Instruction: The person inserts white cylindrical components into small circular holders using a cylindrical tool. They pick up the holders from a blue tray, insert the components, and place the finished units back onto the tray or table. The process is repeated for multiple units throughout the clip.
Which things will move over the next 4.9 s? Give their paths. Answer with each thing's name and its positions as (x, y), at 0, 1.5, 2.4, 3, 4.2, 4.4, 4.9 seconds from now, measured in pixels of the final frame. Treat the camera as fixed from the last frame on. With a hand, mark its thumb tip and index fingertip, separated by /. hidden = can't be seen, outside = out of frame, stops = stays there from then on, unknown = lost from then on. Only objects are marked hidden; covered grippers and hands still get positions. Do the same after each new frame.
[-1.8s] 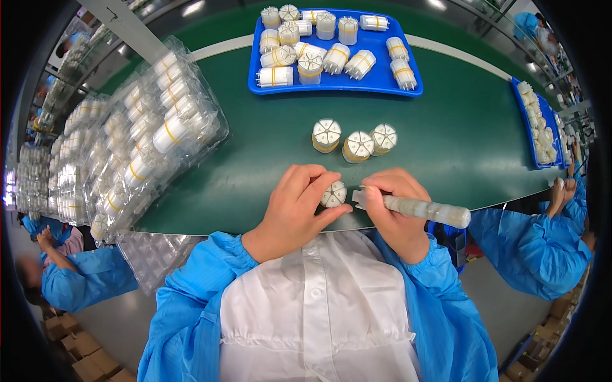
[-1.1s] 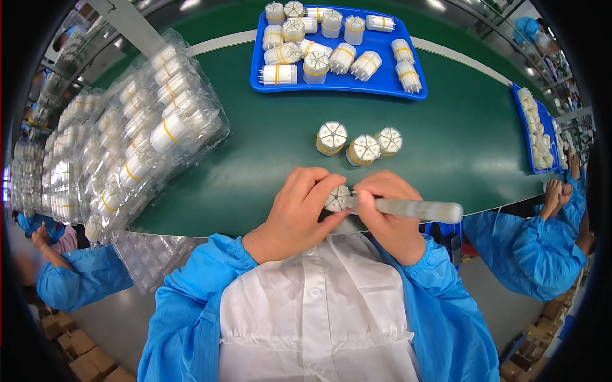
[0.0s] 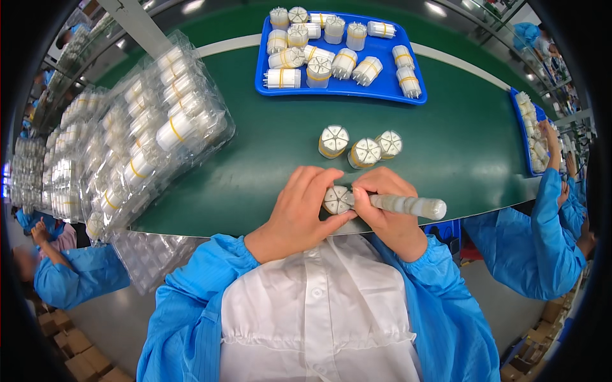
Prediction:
grey cylindrical hand tool: (400, 204) (421, 200) (415, 202) (419, 206) (402, 208) (395, 199) (397, 197)
white banded cylindrical bundle: (337, 200) (252, 159) (293, 207) (263, 166) (248, 157) stops
white banded cylindrical bundle: (334, 141) (334, 141) (334, 141) (334, 141) (333, 202) stops
left hand: (338, 209)/(342, 173) (264, 170)/(251, 143) (329, 143)/(331, 116) (271, 184)/(257, 151) (337, 219)/(342, 185) (341, 220)/(346, 186) (336, 214)/(339, 174)
right hand: (354, 191)/(359, 190) (379, 185)/(382, 185) (376, 188)/(378, 189) (378, 192)/(379, 192) (355, 192)/(360, 192) (350, 192)/(357, 191) (352, 187)/(358, 186)

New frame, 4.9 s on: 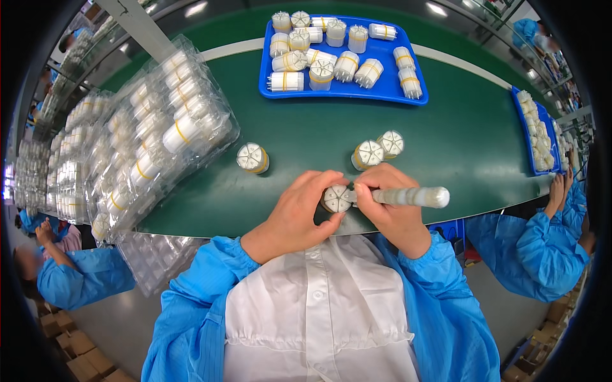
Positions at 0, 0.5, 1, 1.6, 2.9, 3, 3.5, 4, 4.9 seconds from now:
grey cylindrical hand tool: (400, 197) (405, 197) (389, 206) (394, 197) (393, 213) (397, 213) (398, 220) (404, 222) (407, 224)
white banded cylindrical bundle: (252, 158) (252, 158) (252, 158) (252, 158) (263, 160) (264, 155) (221, 130) (179, 105) (179, 105)
white banded cylindrical bundle: (337, 199) (337, 197) (337, 198) (337, 197) hidden hidden hidden (158, 81) (182, 76)
left hand: (339, 214)/(343, 175) (339, 214)/(343, 178) (341, 211)/(345, 173) (337, 209)/(341, 172) (275, 173)/(255, 142) (275, 170)/(258, 141) (169, 83)/(156, 71) (240, 121)/(237, 118) (158, 78)/(177, 59)
right hand: (355, 187)/(361, 186) (357, 186)/(362, 187) (349, 189)/(355, 188) (351, 188)/(357, 189) (356, 201)/(358, 202) (359, 203)/(361, 202) (362, 205)/(365, 205) (369, 206)/(373, 205) (375, 206)/(379, 207)

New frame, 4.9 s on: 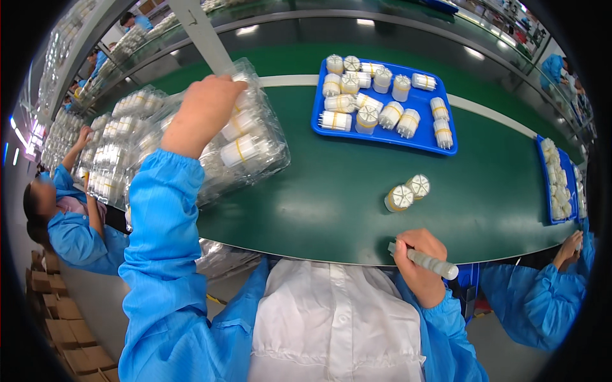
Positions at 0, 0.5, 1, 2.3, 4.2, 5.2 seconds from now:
grey cylindrical hand tool: (425, 261) (462, 231) (425, 220) (427, 209) (427, 225) (456, 215)
white banded cylindrical bundle: (399, 199) (402, 198) (371, 216) (369, 214) (359, 199) (335, 178)
white banded cylindrical bundle: (417, 187) (417, 187) (417, 187) (417, 187) (417, 187) (393, 212)
left hand: (223, 95)/(241, 81) (403, 218)/(408, 181) (377, 233)/(378, 202) (370, 228)/(378, 194) (355, 199)/(361, 177) (396, 223)/(406, 194)
right hand: (399, 242)/(402, 243) (430, 214)/(432, 215) (387, 208)/(392, 208) (387, 203)/(391, 204) (391, 213)/(395, 216) (424, 199)/(426, 203)

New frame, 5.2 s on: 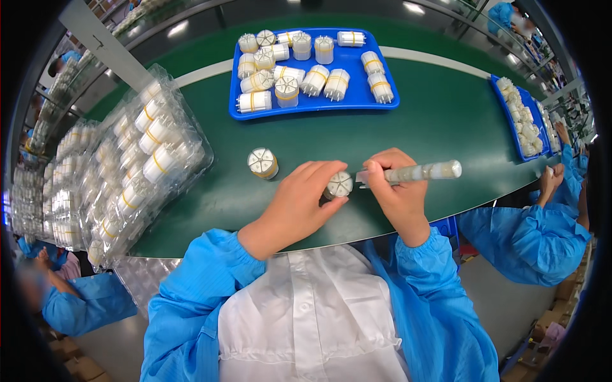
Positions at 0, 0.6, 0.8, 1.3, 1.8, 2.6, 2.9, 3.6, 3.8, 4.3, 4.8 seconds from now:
grey cylindrical hand tool: (411, 174) (397, 182) (398, 178) (403, 174) (399, 173) (394, 171) (382, 182) (388, 173) (388, 175) (379, 175) (375, 177)
white banded cylindrical bundle: (263, 163) (263, 163) (263, 163) (263, 163) (263, 163) (263, 163) (263, 163) (271, 157) (269, 147) (195, 118) (143, 100)
white banded cylindrical bundle: (338, 185) (332, 191) (331, 189) (331, 190) (329, 189) (328, 191) (329, 192) hidden hidden hidden (148, 84)
left hand: (344, 196)/(348, 163) (333, 204)/(336, 173) (333, 206)/(336, 172) (335, 205)/(335, 171) (332, 202)/(331, 167) (331, 208)/(332, 169) (338, 205)/(336, 170) (278, 173)/(260, 145) (273, 160)/(253, 134) (144, 77)/(130, 78) (147, 77)/(149, 77)
right hand: (369, 164)/(372, 168) (349, 178)/(355, 180) (352, 174)/(357, 177) (353, 172)/(357, 175) (351, 174)/(354, 177) (347, 174)/(351, 177) (339, 179)/(344, 181) (354, 170)/(357, 175) (354, 172)/(358, 176) (351, 172)/(355, 176) (348, 174)/(352, 177)

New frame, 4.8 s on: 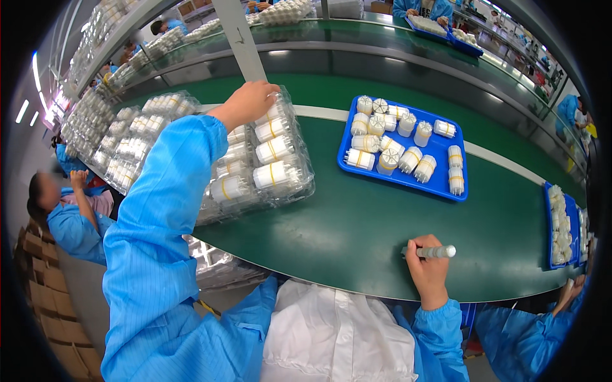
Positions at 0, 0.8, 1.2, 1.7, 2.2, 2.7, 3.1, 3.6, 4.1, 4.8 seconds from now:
grey cylindrical hand tool: (430, 252) (424, 252) (428, 252) (441, 218) (434, 224) (436, 223) (441, 219) (443, 218) (447, 217) (461, 215)
white banded cylindrical bundle: hidden (392, 159) (402, 176) (392, 224) (393, 224) (394, 224) stops
left hand: (274, 92)/(273, 92) (385, 169)/(387, 140) (397, 192)/(398, 165) (388, 239)/(397, 212) (389, 239)/(396, 211) (389, 238)/(399, 207) (390, 239)/(399, 207) (387, 238)/(398, 205) (386, 236)/(399, 204) (365, 175)/(374, 160)
right hand: (410, 243)/(413, 247) (405, 244)/(411, 248) (408, 244)/(412, 246) (409, 212)/(412, 217) (404, 216)/(408, 220) (405, 215)/(408, 219) (408, 214)/(411, 217) (409, 214)/(411, 217) (412, 212)/(413, 215) (430, 204)/(428, 211)

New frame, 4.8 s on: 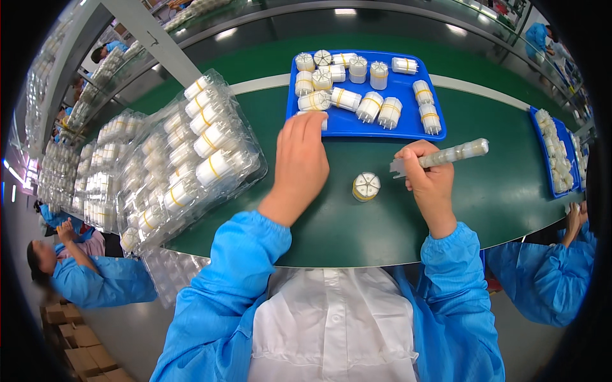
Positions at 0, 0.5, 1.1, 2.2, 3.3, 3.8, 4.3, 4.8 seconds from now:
grey cylindrical hand tool: (442, 157) (430, 164) (431, 155) (422, 133) (422, 130) (417, 128) (414, 128) (427, 123)
white banded cylindrical bundle: (314, 119) (319, 116) (348, 155) (366, 154) (366, 147) (369, 149) (369, 150) (338, 183)
left hand: (318, 138)/(324, 118) (327, 121)/(316, 104) (350, 167)/(352, 139) (366, 169)/(370, 138) (364, 164)/(368, 125) (363, 162)/(370, 126) (366, 163)/(376, 129) (336, 194)/(355, 162)
right hand: (402, 152)/(401, 160) (392, 159)/(395, 166) (395, 151)/(396, 157) (384, 136)/(386, 140) (384, 133)/(388, 139) (381, 134)/(384, 139) (380, 133)/(383, 136) (394, 126)/(395, 134)

